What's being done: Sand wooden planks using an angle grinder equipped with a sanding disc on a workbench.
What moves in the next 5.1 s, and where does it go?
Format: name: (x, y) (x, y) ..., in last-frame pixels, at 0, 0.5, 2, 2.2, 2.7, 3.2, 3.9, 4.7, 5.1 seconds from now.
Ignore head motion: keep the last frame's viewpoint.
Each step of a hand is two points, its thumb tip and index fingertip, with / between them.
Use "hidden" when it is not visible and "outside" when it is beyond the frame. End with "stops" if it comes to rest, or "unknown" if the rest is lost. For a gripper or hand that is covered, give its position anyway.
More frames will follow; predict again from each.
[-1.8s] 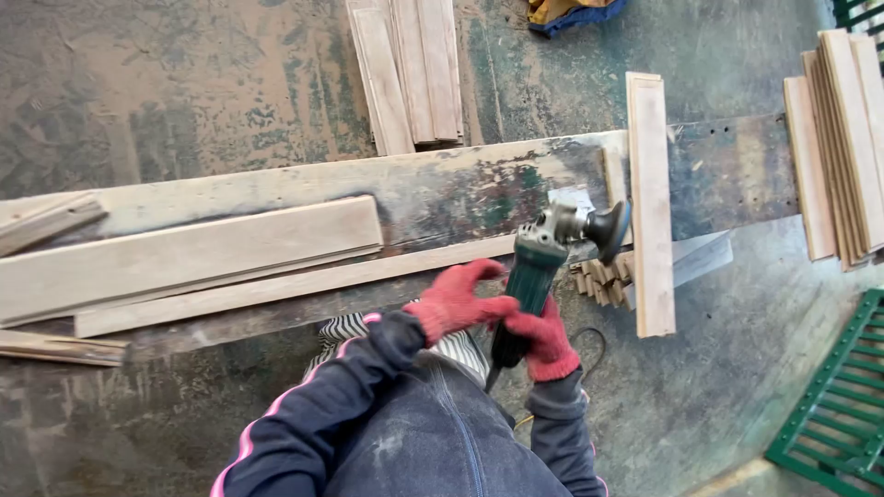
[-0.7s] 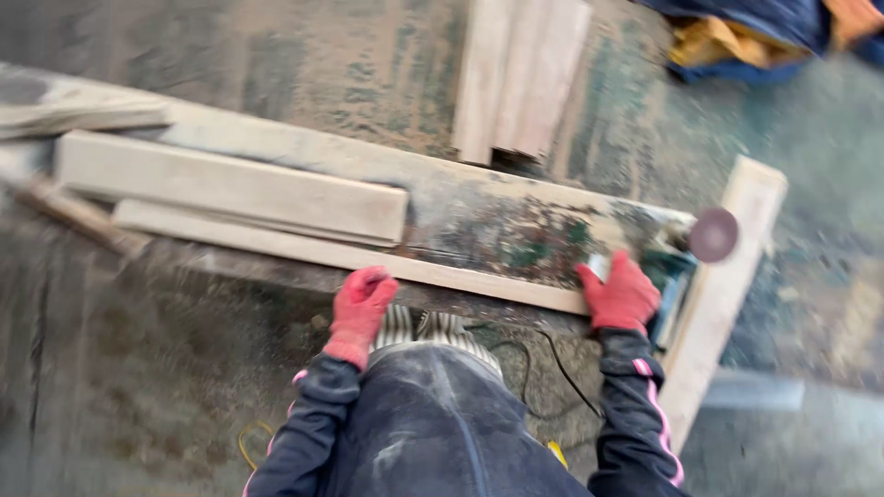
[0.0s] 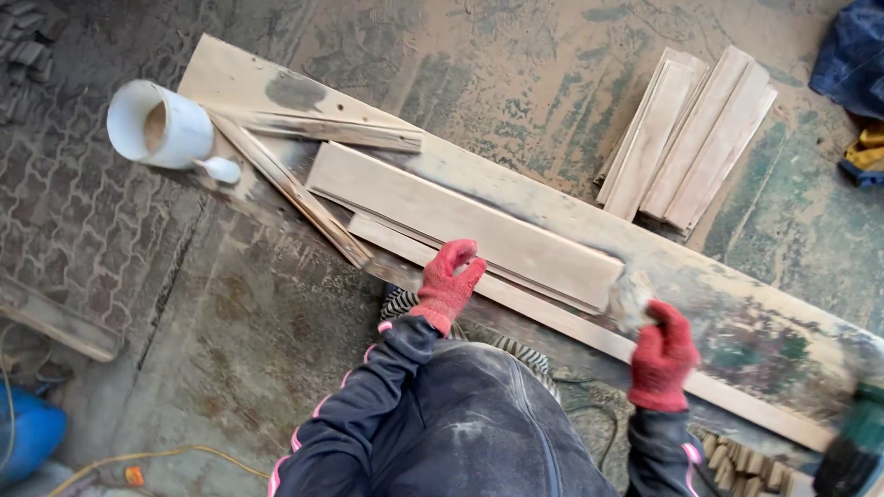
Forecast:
small folded piece of sandpaper: (645, 311) (540, 246) (483, 205) (604, 263) (573, 243) (467, 218) (589, 280) (601, 258) (615, 268)
left hand: (486, 264)/(473, 247) (429, 186)/(428, 147) (414, 184)/(416, 146) (411, 183)/(415, 146) (421, 189)/(414, 152) (423, 187)/(418, 151) (424, 187)/(419, 150) (415, 187)/(411, 151) (423, 186)/(433, 162)
right hand: (651, 330)/(655, 305) (527, 265)/(538, 260) (462, 240)/(477, 219) (569, 281)/(599, 274) (541, 270)/(563, 262) (441, 255)/(458, 235) (559, 301)/(583, 296) (588, 285)/(599, 280) (581, 284)/(604, 281)

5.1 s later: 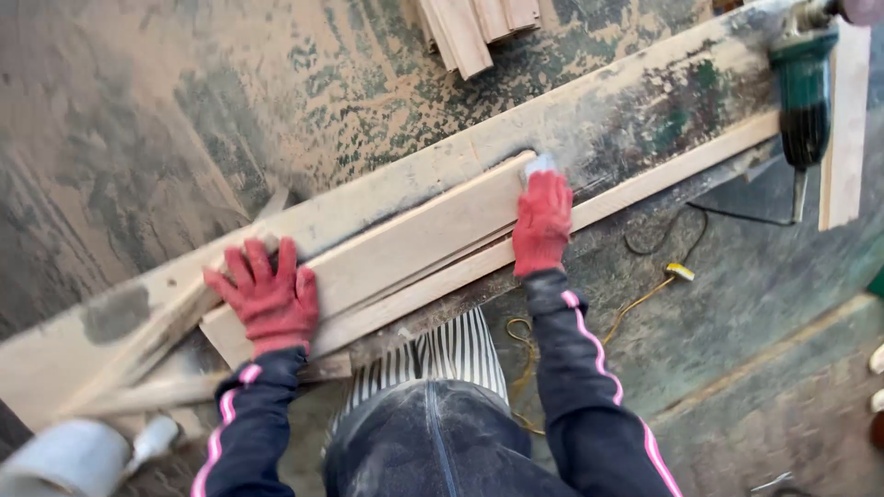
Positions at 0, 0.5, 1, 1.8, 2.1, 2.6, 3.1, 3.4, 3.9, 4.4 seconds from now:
small folded piece of sandpaper: (540, 167) (529, 189) (528, 158) (531, 153) (593, 166) (515, 196) (495, 220) (509, 211) (372, 285) (342, 309)
left hand: (308, 270)/(289, 239) (333, 280)/(299, 252) (335, 287)/(301, 253) (339, 281)/(305, 251) (341, 279)/(307, 251) (339, 282)/(302, 254) (338, 279)/(304, 251) (337, 280)/(301, 248) (324, 272)/(293, 241) (296, 274)/(257, 252)
right hand: (517, 192)/(531, 168) (518, 220)/(527, 195) (514, 181)/(530, 163) (530, 178)/(531, 164) (594, 183)/(598, 176) (518, 204)/(519, 186) (486, 231)/(497, 219) (502, 227)/(514, 211) (373, 301)/(379, 281) (353, 315)/(337, 304)

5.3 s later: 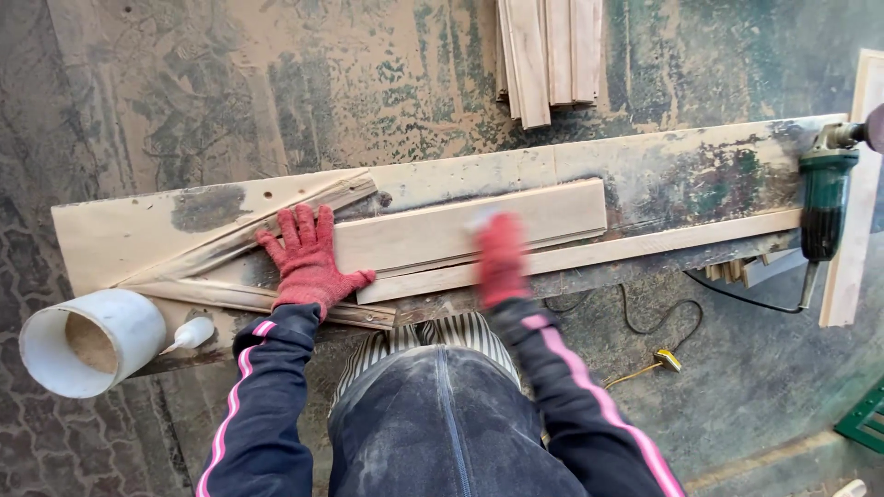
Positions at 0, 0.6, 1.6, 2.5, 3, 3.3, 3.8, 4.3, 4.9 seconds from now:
small folded piece of sandpaper: (483, 218) (420, 222) (567, 178) (537, 220) (489, 233) (445, 241) (482, 233) (335, 231) (278, 219)
left hand: (370, 279)/(324, 212) (369, 273)/(321, 206) (365, 270)/(325, 230) (368, 267)/(330, 227) (369, 265)/(332, 224) (366, 261)/(330, 221) (350, 270)/(318, 251) (349, 274)/(323, 250) (342, 272)/(317, 247)
right hand: (475, 230)/(483, 214) (417, 239)/(423, 220) (561, 197)/(565, 181) (533, 236)/(532, 222) (489, 242)/(485, 230) (452, 247)/(446, 238) (493, 242)/(480, 237) (352, 250)/(340, 238) (305, 252)/(286, 221)

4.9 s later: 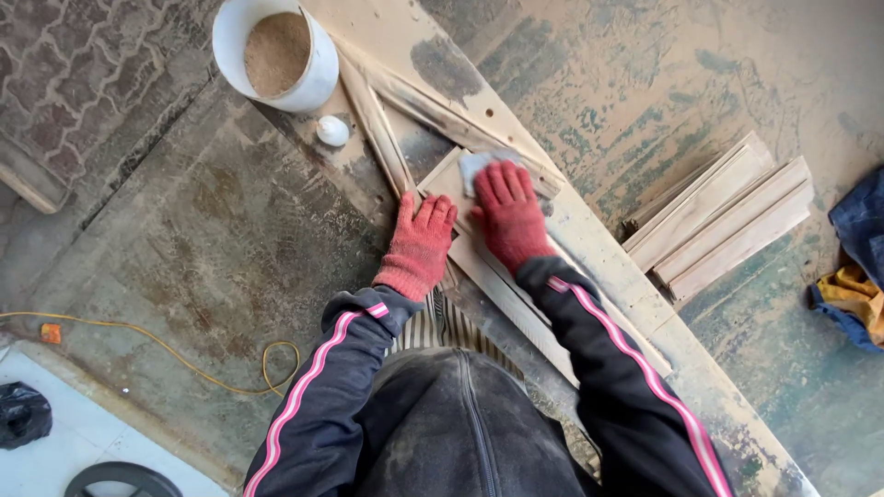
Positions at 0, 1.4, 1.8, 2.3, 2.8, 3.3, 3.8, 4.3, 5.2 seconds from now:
small folded piece of sandpaper: (479, 168) (469, 203) (442, 178) (447, 208) (491, 249) (489, 252) (446, 229) (417, 196) (522, 299)
left hand: (445, 240)/(453, 206) (441, 235)/(437, 213) (433, 239)/(431, 216) (426, 240)/(429, 218) (430, 245)/(424, 222) (428, 247)/(426, 225) (368, 247)/(374, 234) (342, 265)/(337, 243) (364, 201)/(365, 185)
right hand: (465, 207)/(479, 175) (457, 243)/(465, 213) (428, 216)/(436, 190) (446, 247)/(444, 216) (492, 292)/(485, 264) (487, 283)/(478, 257) (446, 257)/(444, 238) (418, 234)/(417, 211) (500, 304)/(507, 302)

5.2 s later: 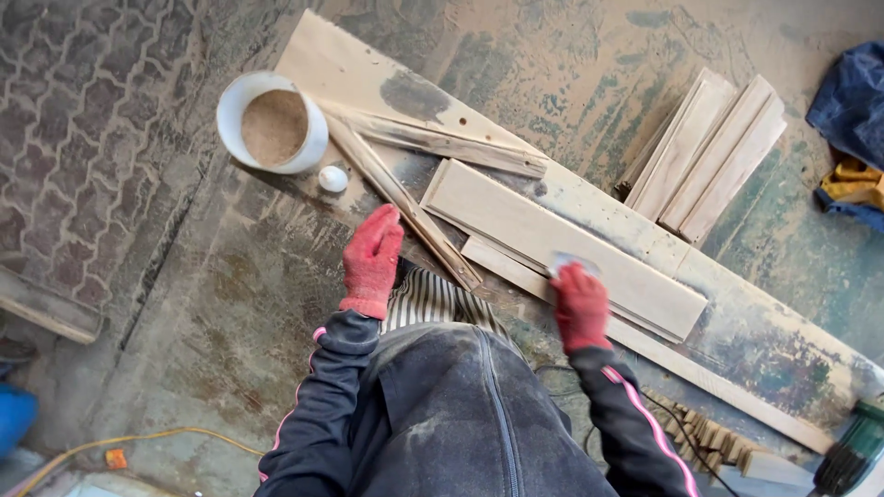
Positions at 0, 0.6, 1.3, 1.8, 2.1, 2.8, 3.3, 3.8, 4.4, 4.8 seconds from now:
small folded piece of sandpaper: (569, 265) (469, 227) (582, 262) (492, 193) (546, 223) (477, 184) (441, 171) (428, 192) stops
left hand: (399, 227)/(395, 212) (414, 210)/(412, 211) (414, 208)/(415, 210) (409, 204)/(411, 207) (404, 202)/(408, 204) (410, 198)/(411, 200) (405, 197)/(407, 199) stops
right hand: (551, 276)/(556, 273) (454, 239)/(467, 234) (557, 264)/(565, 272) (470, 207)/(487, 204) (518, 234)/(530, 230) (469, 201)/(482, 188) (440, 193)/(440, 176) (432, 202)/(432, 185) (430, 200)/(432, 186) (422, 197)/(430, 186)

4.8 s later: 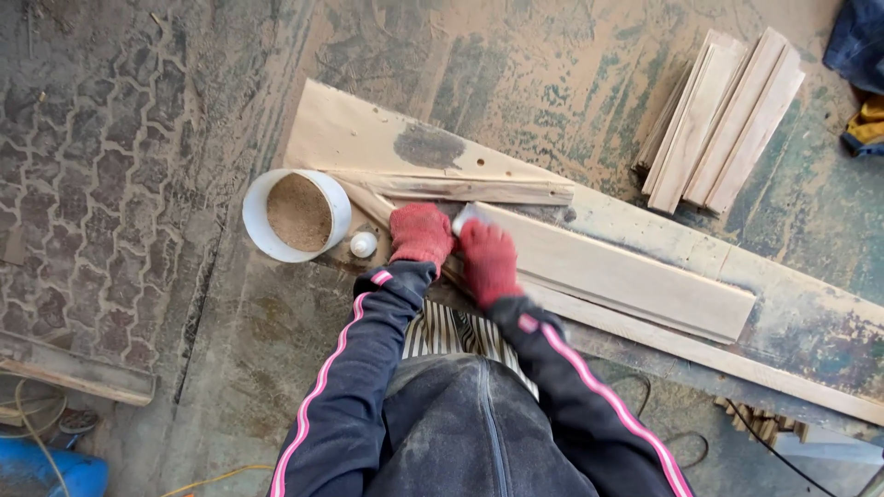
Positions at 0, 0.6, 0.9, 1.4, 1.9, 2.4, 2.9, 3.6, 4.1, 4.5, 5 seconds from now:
small folded piece of sandpaper: (470, 218) (586, 264) (466, 205) (501, 221) (687, 277) (548, 232) (482, 237) (657, 310) (742, 334) (798, 334) (808, 312)
wide grooved wooden plank: (602, 272) (602, 272) (602, 272) (602, 272) (602, 272) (602, 272) (602, 272) (580, 273) (695, 304) (694, 300) (789, 324)
left hand: (447, 239)/(446, 238) (450, 241)/(448, 240) (449, 235)/(446, 234) (447, 239)/(444, 236) (441, 238)/(438, 236) (443, 239)/(441, 237) (446, 229)/(446, 231) (428, 212)/(427, 209) (541, 250)/(522, 244) (542, 250)/(517, 239) (639, 233)/(637, 223)
right hand: (466, 230)/(473, 218) (566, 272)/(576, 270) (457, 226)/(471, 215) (484, 234)/(498, 227) (663, 281)/(681, 273) (525, 246)/(540, 236) (480, 247)/(486, 232) (645, 317)/(661, 308) (729, 334)/(733, 334) (787, 339)/(795, 341) (788, 316)/(790, 312)

